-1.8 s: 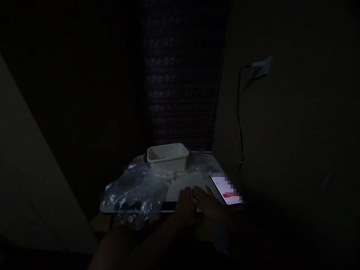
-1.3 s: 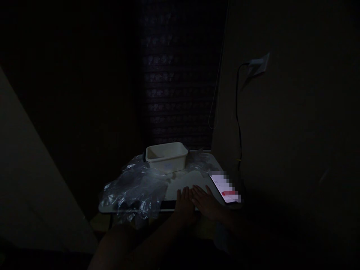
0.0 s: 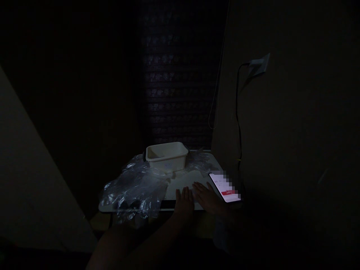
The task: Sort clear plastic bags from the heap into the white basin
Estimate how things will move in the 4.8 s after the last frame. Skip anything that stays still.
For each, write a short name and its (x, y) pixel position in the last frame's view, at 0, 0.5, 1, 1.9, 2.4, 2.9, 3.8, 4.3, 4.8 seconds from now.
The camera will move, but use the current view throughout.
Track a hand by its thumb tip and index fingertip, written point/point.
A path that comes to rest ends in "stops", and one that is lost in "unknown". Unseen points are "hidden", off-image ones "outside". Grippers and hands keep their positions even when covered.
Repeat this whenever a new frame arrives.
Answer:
small folded clear plastic bag: (195, 200) (194, 197) (191, 190) (184, 183) (189, 173) (174, 164) (161, 165) hidden hidden
left hand: (197, 211)/(193, 193) (193, 206)/(192, 201) (184, 188)/(185, 194) (174, 178)/(177, 179) (154, 167)/(155, 159) (153, 174)/(156, 174) (152, 174)/(155, 174) (152, 161)/(153, 161) (148, 167)/(150, 159)
right hand: (195, 196)/(191, 187) (200, 186)/(196, 179) (200, 176)/(193, 180) (187, 178)/(185, 179) (191, 170)/(188, 171) (176, 161)/(174, 161) (161, 159)/(161, 156) (182, 149)/(179, 149) (194, 155)/(191, 156)

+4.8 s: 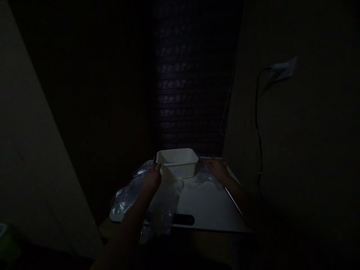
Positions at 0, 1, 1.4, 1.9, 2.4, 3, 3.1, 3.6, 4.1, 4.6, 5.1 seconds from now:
clear plastic bag: (205, 176) (209, 178) (207, 177) (209, 191) (199, 190) (179, 190) (179, 190) (184, 186) (191, 185) (189, 187) (202, 187)
left hand: (160, 174)/(162, 166) (186, 184)/(185, 189) (183, 185)/(183, 188) (203, 189)/(205, 184) (183, 170)/(186, 170) (169, 172)/(170, 172) (169, 171)/(170, 172) (169, 171)/(170, 171) (173, 173)/(176, 172) (181, 175)/(180, 171) (185, 170)/(187, 170)
right hand: (208, 164)/(206, 165) (220, 186)/(218, 189) (219, 178)/(218, 180) (208, 186)/(204, 188) (211, 187)/(205, 178) (202, 185)/(192, 172) (202, 185)/(192, 172) (209, 179)/(207, 172) (210, 181)/(207, 173) (198, 172)/(194, 171) (215, 169)/(211, 169)

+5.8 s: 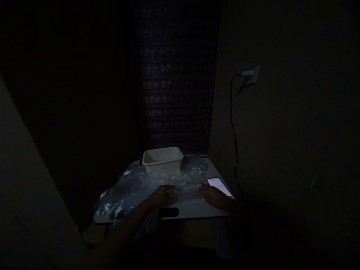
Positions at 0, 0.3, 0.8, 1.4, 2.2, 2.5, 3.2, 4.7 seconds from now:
left hand: (167, 197)/(176, 189) (171, 194)/(176, 190) (193, 218)/(189, 202) (195, 222)/(194, 207) (202, 224)/(196, 209) (202, 224)/(196, 209) unknown
right hand: (207, 197)/(197, 194) (208, 198)/(198, 195) (196, 205)/(193, 193) (188, 188)/(187, 188) (179, 185)/(180, 185) (177, 184)/(177, 181) (188, 181)/(184, 182) (198, 191)/(192, 187)

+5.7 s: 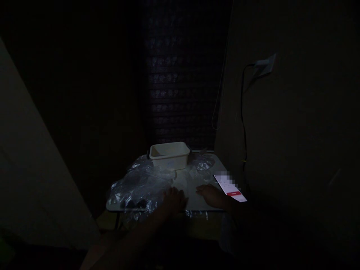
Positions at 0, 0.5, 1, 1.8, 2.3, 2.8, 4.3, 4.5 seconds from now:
left hand: (187, 199)/(183, 195) (182, 187)/(180, 187) (179, 186)/(179, 177) (177, 184)/(179, 174) (178, 185)/(180, 176) (178, 185)/(181, 176) (189, 195)/(182, 172) (188, 199)/(183, 189)
right hand: (205, 197)/(195, 194) (200, 196)/(188, 193) (192, 190)/(186, 189) (191, 184)/(185, 184) (192, 187)/(184, 185) (190, 187)/(185, 187) (190, 183)/(190, 181) (191, 183)/(190, 179)

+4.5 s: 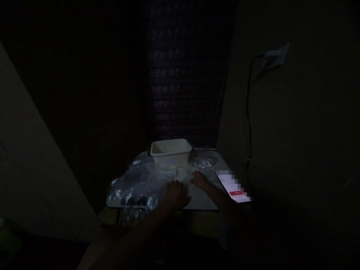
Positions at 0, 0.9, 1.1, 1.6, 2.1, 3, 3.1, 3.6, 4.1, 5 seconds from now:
left hand: (189, 198)/(184, 187) (183, 204)/(182, 200) (185, 202)/(179, 198) (187, 224)/(184, 192) (187, 223)/(184, 197) (190, 228)/(188, 200) (190, 229)/(188, 201) (191, 228)/(189, 202) (195, 223)/(188, 199) (198, 216)/(203, 197)

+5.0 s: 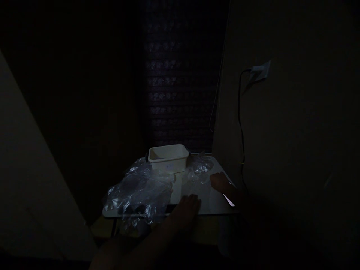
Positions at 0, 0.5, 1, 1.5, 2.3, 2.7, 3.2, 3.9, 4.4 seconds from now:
left hand: (197, 222)/(202, 202) (204, 220)/(202, 204) (211, 204)/(205, 196) (210, 201)/(205, 192) (212, 201)/(208, 191) (214, 201)/(208, 190) (190, 187)/(184, 185) (201, 201)/(196, 189) (204, 205)/(199, 193)
right hand: (214, 181)/(212, 182) (211, 183)/(210, 185) (206, 178)/(202, 177) (207, 177)/(202, 175) (210, 179)/(205, 179) (210, 178)/(206, 179) (203, 182)/(199, 179) (206, 188)/(202, 183) (201, 195)/(202, 185)

